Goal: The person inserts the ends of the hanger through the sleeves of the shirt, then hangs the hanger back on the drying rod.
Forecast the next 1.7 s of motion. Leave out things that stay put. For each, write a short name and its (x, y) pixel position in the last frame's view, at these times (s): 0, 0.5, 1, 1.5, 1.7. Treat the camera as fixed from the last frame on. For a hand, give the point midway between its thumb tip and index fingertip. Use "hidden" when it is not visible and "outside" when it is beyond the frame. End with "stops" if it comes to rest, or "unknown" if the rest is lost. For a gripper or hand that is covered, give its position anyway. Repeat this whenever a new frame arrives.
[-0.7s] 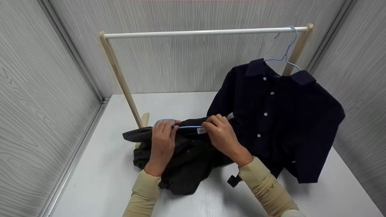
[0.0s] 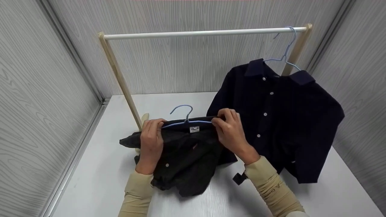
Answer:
dark gray button-up shirt: (184, 156) (184, 155) (182, 156) (189, 155) (195, 152)
light blue wire hanger: (187, 122) (190, 123) (185, 124) (190, 115) (195, 110)
left hand: (162, 119) (156, 117) (152, 115) (160, 115) (162, 117)
right hand: (210, 118) (213, 120) (216, 119) (222, 118) (227, 114)

